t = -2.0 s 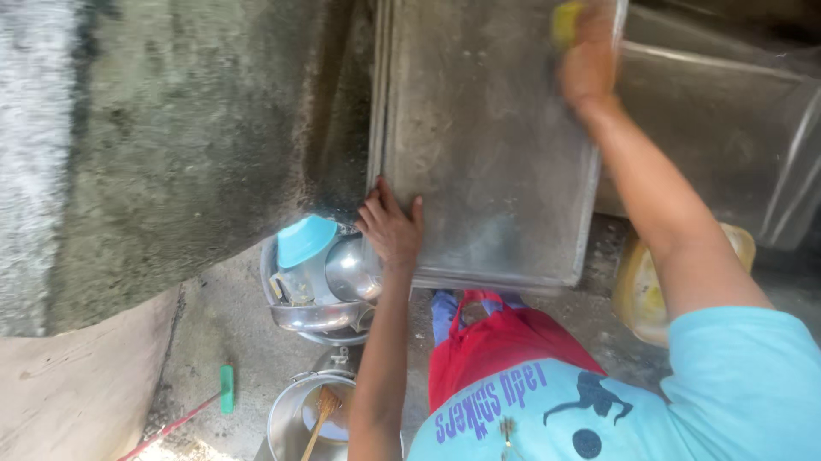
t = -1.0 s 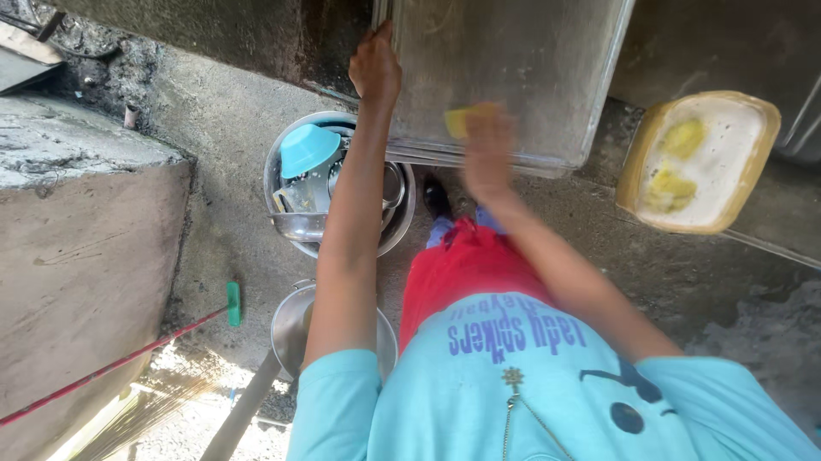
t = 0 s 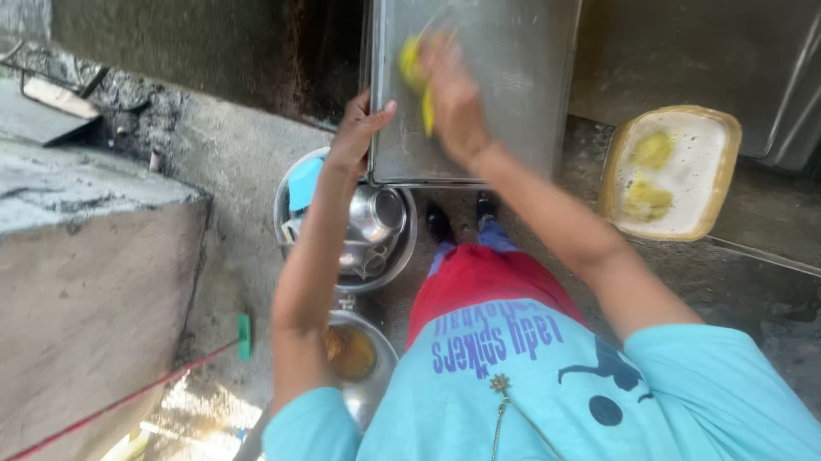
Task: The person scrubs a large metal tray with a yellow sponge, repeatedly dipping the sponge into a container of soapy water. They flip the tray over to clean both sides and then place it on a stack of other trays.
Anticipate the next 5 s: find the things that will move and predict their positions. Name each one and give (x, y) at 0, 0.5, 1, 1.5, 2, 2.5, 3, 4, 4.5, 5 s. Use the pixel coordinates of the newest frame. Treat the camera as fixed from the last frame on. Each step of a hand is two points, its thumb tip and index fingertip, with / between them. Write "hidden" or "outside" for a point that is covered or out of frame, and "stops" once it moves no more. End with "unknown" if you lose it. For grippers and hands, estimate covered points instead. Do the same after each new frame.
large metal tray: (472, 77) (485, 29) (491, 27) (479, 69) (488, 64) (457, 41) (659, 28) (701, 40) stops
large metal tray: hidden hidden hidden hidden hidden hidden outside (451, 54) (477, 28) (488, 13)
yellow sponge: (417, 70) (393, 47) (445, 87) (504, 132) (588, 121) (683, 109) (716, 150) stops
yellow sponge: (645, 201) (645, 201) (645, 201) (645, 201) (645, 201) (645, 201) (631, 175) (637, 98) (387, 82) (451, 104)
left hand: (393, 115)/(389, 96) (384, 97)/(364, 77) (385, 98)/(369, 83) (374, 100)/(368, 69) (377, 102)/(376, 76) (392, 93)/(389, 73) (578, 76)/(637, 43) (372, 71)/(362, 44) (377, 85)/(353, 59) (392, 85)/(355, 58)
right hand: (458, 80)/(451, 60) (425, 37)/(417, 23) unknown

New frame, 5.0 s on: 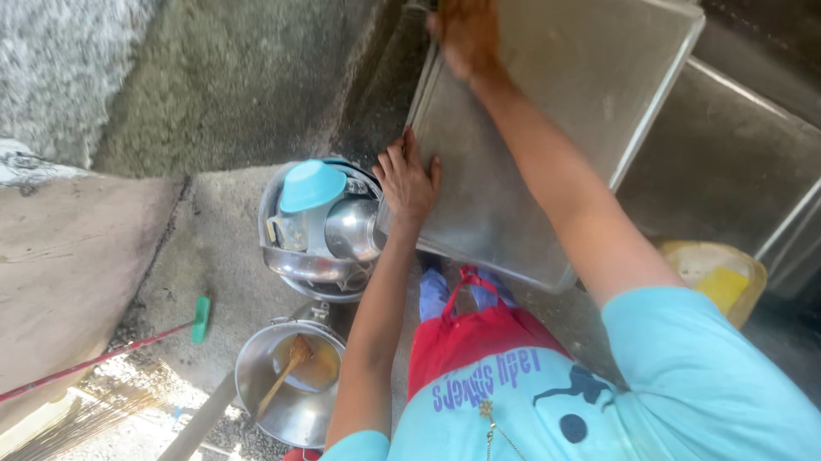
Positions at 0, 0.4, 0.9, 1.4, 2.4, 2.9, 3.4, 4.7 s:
large metal tray: (552, 128) (539, 163) (516, 180) (452, 212) (544, 134) (541, 141) (533, 131) (619, 181)
yellow sponge: (490, 192) (541, 225) (605, 268) (482, 282) (612, 15) (455, 216) hidden (671, 299)
left hand: (435, 162)/(403, 130) (429, 134)/(422, 134) (423, 150)/(421, 125) (500, 277)/(496, 218) (433, 174)/(416, 151) (428, 153)/(422, 134) (450, 164)/(430, 142) (612, 267)/(638, 264)
right hand: (438, 60)/(455, 28) (467, 167)/(469, 145) (614, 257)/(622, 235) (525, 265)/(519, 240) (611, 22)/outside (465, 240)/(455, 220) unknown

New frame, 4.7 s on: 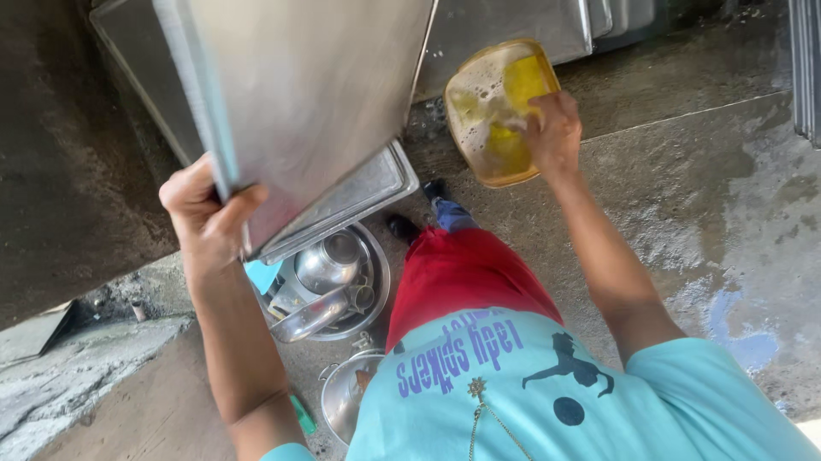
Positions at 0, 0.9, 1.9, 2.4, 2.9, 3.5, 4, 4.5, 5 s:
large metal tray: (314, 96) outside stops
large metal tray: (340, 192) (340, 192) (187, 97) (211, 131) (296, 157) (288, 165) (304, 146) (256, 108) (257, 89)
yellow sponge: (525, 82) (532, 100) outside (319, 77) (325, 140) (311, 115) (404, 59) outside outside
yellow sponge: (516, 134) (538, 139) stops
left hand: (263, 179)/(261, 164) (273, 149)/(235, 131) (246, 178)/(214, 184) (234, 182)/(227, 181) (256, 164)/(237, 164) (235, 169)/(233, 176) (257, 174)/(241, 163) (260, 177)/(236, 175) (265, 167)/(229, 168)
right hand: (529, 117)/(525, 105) (546, 96)/(532, 90) outside (310, 95)/(284, 74) (321, 180)/(302, 166) (319, 134)/(293, 116) (384, 75)/(385, 33) (270, 22)/outside outside

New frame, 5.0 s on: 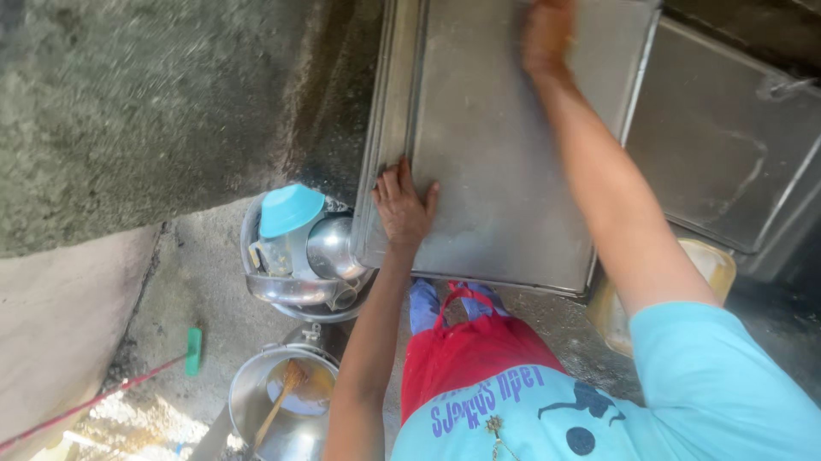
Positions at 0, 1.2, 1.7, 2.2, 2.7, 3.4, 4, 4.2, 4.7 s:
large metal tray: (520, 141) (488, 169) (485, 152) (489, 130) (480, 99) (726, 163) stops
large metal tray: hidden hidden hidden hidden hidden (498, 142) (511, 126) (520, 115) (520, 173)
yellow sponge: (552, 19) (490, 258) (550, 87) (611, 264) (564, 323) (536, 180) outside outside (425, 199)
left hand: (434, 180)/(400, 154) (396, 152)/(401, 128) (396, 156)/(402, 127) (474, 319)/(506, 276) (462, 257)/(405, 207) (398, 192)/(382, 169) (421, 185)/(384, 156) (421, 185)/(385, 155) (405, 160)/(402, 139)
right hand: outside (490, 274)/(484, 262) (492, 81)/(490, 55) (614, 250)/(615, 222) (595, 293)/(567, 271) (510, 219)/(532, 176) outside (405, 13)/(410, 20) (388, 210)/(393, 183)

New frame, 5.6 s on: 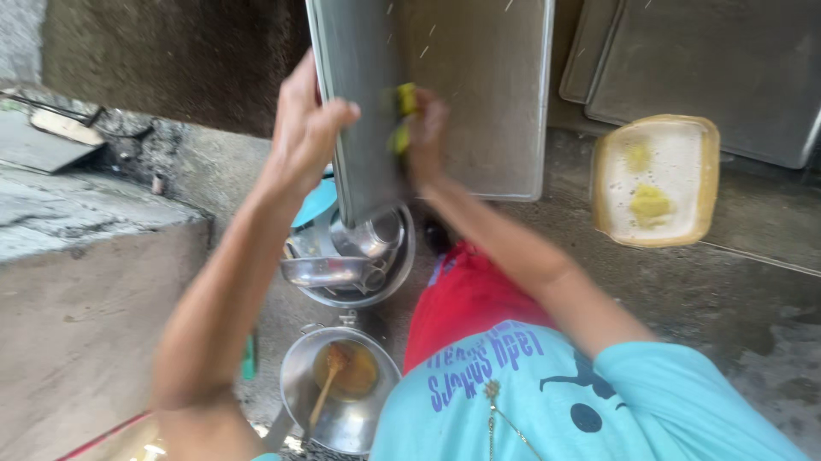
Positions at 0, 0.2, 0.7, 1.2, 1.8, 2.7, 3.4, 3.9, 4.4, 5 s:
large metal tray: (359, 102) (450, 96) (471, 81) (484, 102) (453, 94) outside (690, 79) stops
large metal tray: hidden hidden hidden hidden hidden (543, 194) (543, 194) (469, 64) (423, 15) (460, 126)
yellow sponge: (404, 115) (399, 124) (422, 70) (466, 34) outside (629, 212) (615, 224) (384, 96) outside (389, 203)
left hand: (361, 107)/(351, 48) (373, 119)/(366, 103) (373, 114)/(353, 91) (369, 116)/(354, 102) (379, 118)/(362, 106) (548, 120)/(576, 96) (559, 125)/(587, 94) (382, 131)/(370, 111) (379, 112)/(350, 99) (378, 116)/(372, 107)
right hand: (423, 92)/(423, 76) (429, 124)/(417, 111) (433, 73)/(424, 63) unknown

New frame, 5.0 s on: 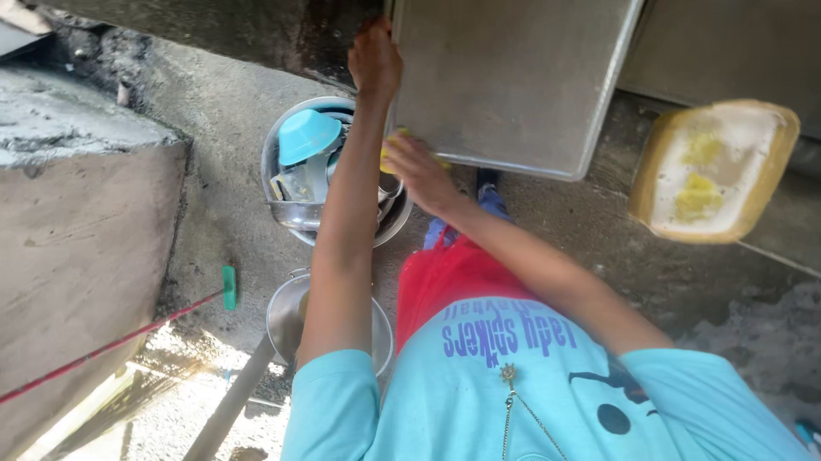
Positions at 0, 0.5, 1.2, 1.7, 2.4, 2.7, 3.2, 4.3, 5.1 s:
large metal tray: (507, 77) (522, 50) (532, 22) outside (510, 17) (516, 65) (522, 39) outside outside
large metal tray: hidden hidden hidden hidden hidden hidden hidden (582, 145) (487, 20)
yellow sponge: (400, 154) (501, 61) (589, 41) (440, 34) (427, 61) (476, 140) outside (721, 138) outside
left hand: (394, 44)/(388, 32) (399, 67)/(386, 76) (411, 61)/(394, 38) (417, 57)/(393, 34) (403, 43)/(388, 19) (396, 46)/(396, 6) (390, 58)/(389, 24) outside (377, 83)/(369, 60)
right hand: (404, 165)/(393, 151) (497, 78)/(502, 37) (572, 71)/(598, 41) (479, 38)/(472, 11) (421, 88)/(403, 67) (483, 162)/(475, 149) (515, 3)/outside (714, 152)/(753, 118) outside

